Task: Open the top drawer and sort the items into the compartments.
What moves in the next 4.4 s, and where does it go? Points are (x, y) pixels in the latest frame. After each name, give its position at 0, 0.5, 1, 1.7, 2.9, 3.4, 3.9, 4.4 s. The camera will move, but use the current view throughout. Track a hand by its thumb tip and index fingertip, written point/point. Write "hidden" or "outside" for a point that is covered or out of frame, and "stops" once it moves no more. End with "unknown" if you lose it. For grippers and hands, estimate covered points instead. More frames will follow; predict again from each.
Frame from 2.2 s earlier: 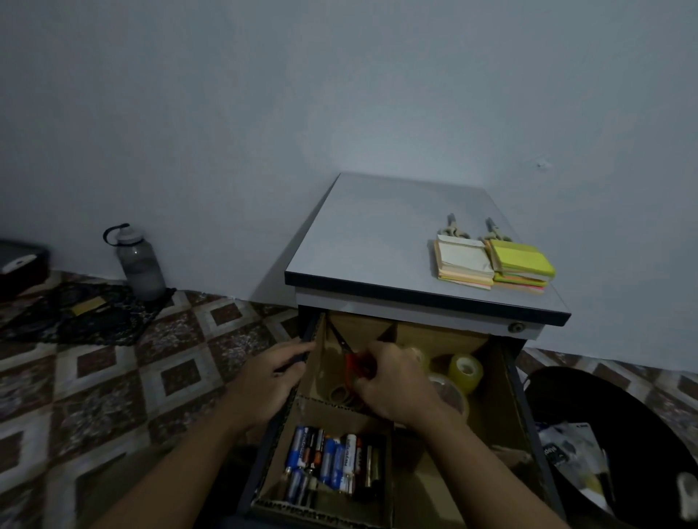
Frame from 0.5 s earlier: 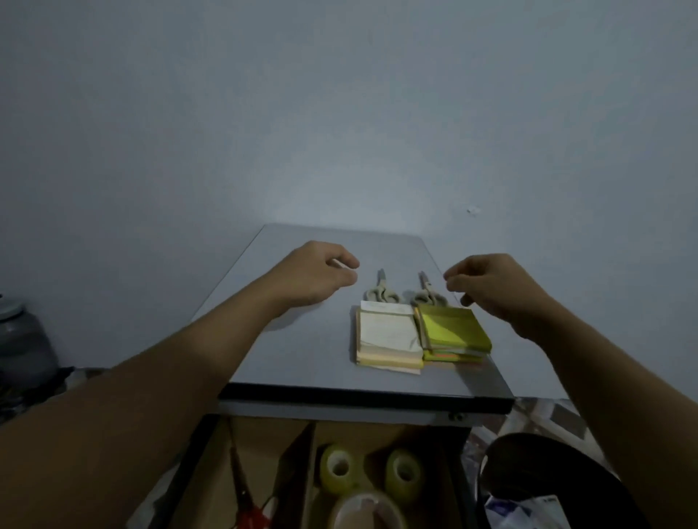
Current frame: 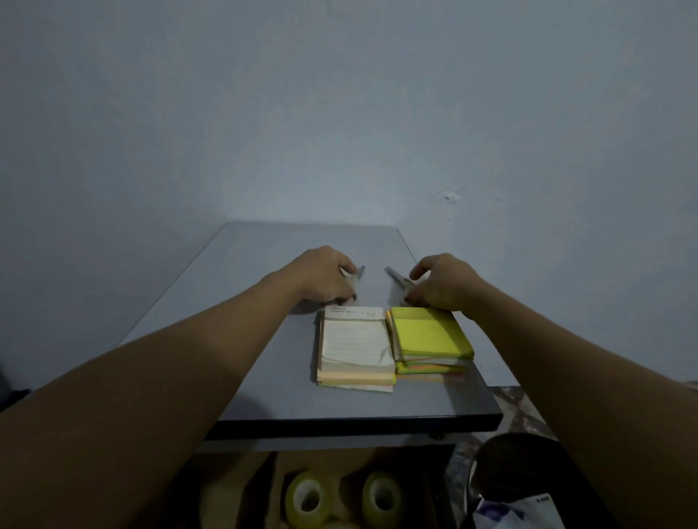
small white scissors: (354, 280) (320, 275) (222, 280) outside outside stops
small white scissors: (405, 282) (417, 278) (418, 248) (324, 462) outside outside outside outside
left hand: (353, 295)/(355, 271) (319, 285)/(324, 271) (215, 287)/(233, 265) outside outside outside outside (177, 462)/(198, 422)
right hand: (403, 296)/(411, 276) (424, 293)/(425, 275) (426, 262)/(421, 243) (341, 514)/(330, 481) outside outside outside outside/(272, 519)

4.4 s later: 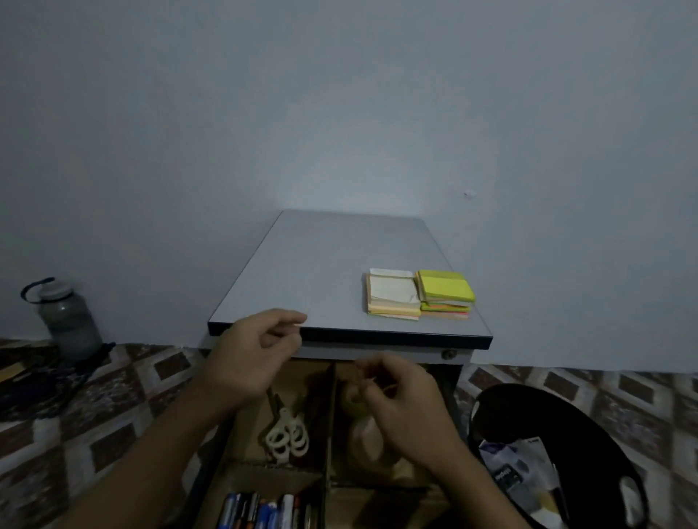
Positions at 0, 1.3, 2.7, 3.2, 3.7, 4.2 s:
white-topped notepad stack: (393, 292) (395, 299) (379, 332) (379, 335) (380, 343) (417, 505)
yellow sticky note stack: (445, 291) (448, 302) (460, 330) (456, 331) (459, 333) (474, 349)
left hand: (297, 335)/(307, 316) (389, 298)/(383, 273) (360, 328)/(363, 308) (361, 334)/(366, 310) (355, 343)/(365, 313) (377, 470)/(407, 441)
right hand: (363, 379)/(352, 366) (452, 300)/(444, 282) (467, 329)/(463, 300) (462, 333)/(458, 301) (464, 338)/(460, 309) (481, 355)/(476, 324)

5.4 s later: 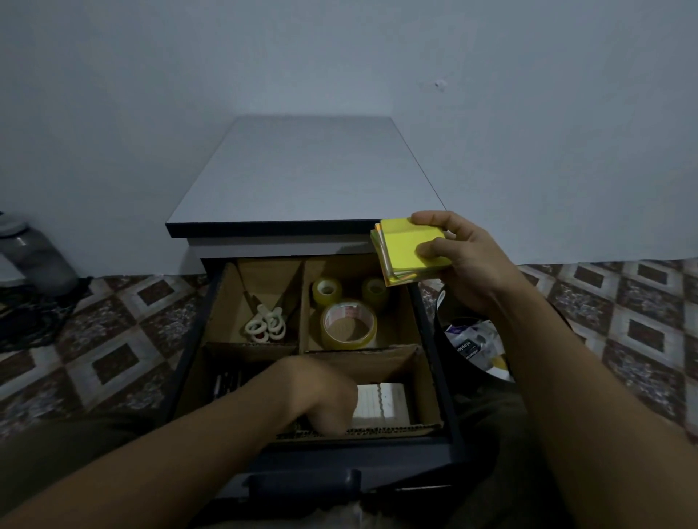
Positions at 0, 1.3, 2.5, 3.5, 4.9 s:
white-topped notepad stack: (374, 405) (354, 407) stops
yellow sticky note stack: (411, 249) (388, 343) (388, 394) (379, 395) (379, 395)
left hand: (333, 414)/(324, 419) (297, 332)/(315, 314) (347, 377)/(368, 378) (353, 382)/(360, 392) (266, 402)/(259, 349)
right hand: (417, 253)/(410, 222) (407, 337)/(376, 319) (418, 351)/(399, 351) (423, 352)/(406, 346) (353, 401)/(364, 363)

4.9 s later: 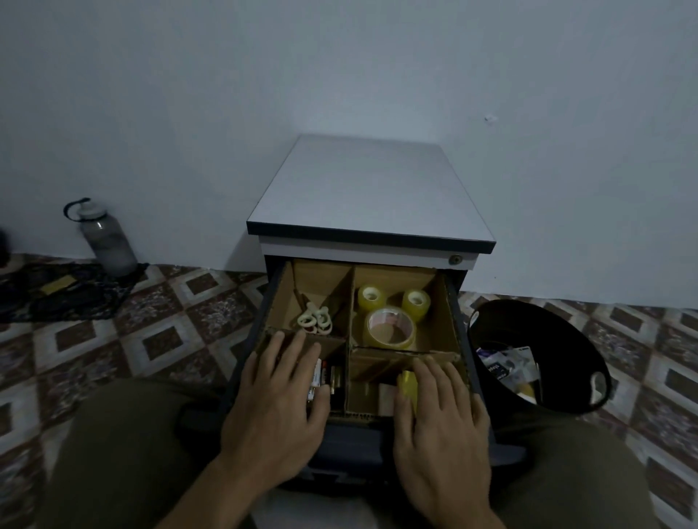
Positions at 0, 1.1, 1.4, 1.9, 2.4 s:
top drawer with cardboard dividers: (351, 354) (362, 297) (362, 296) (363, 289) (363, 283)
left hand: (326, 380)/(318, 336) (330, 274)/(326, 245) (331, 303)/(315, 258) (342, 294)/(344, 278) (348, 281)/(344, 262)
right hand: (401, 390)/(408, 361) (409, 290)/(416, 268) (396, 307)/(407, 282) (388, 296)/(391, 284) (387, 291)/(390, 267)

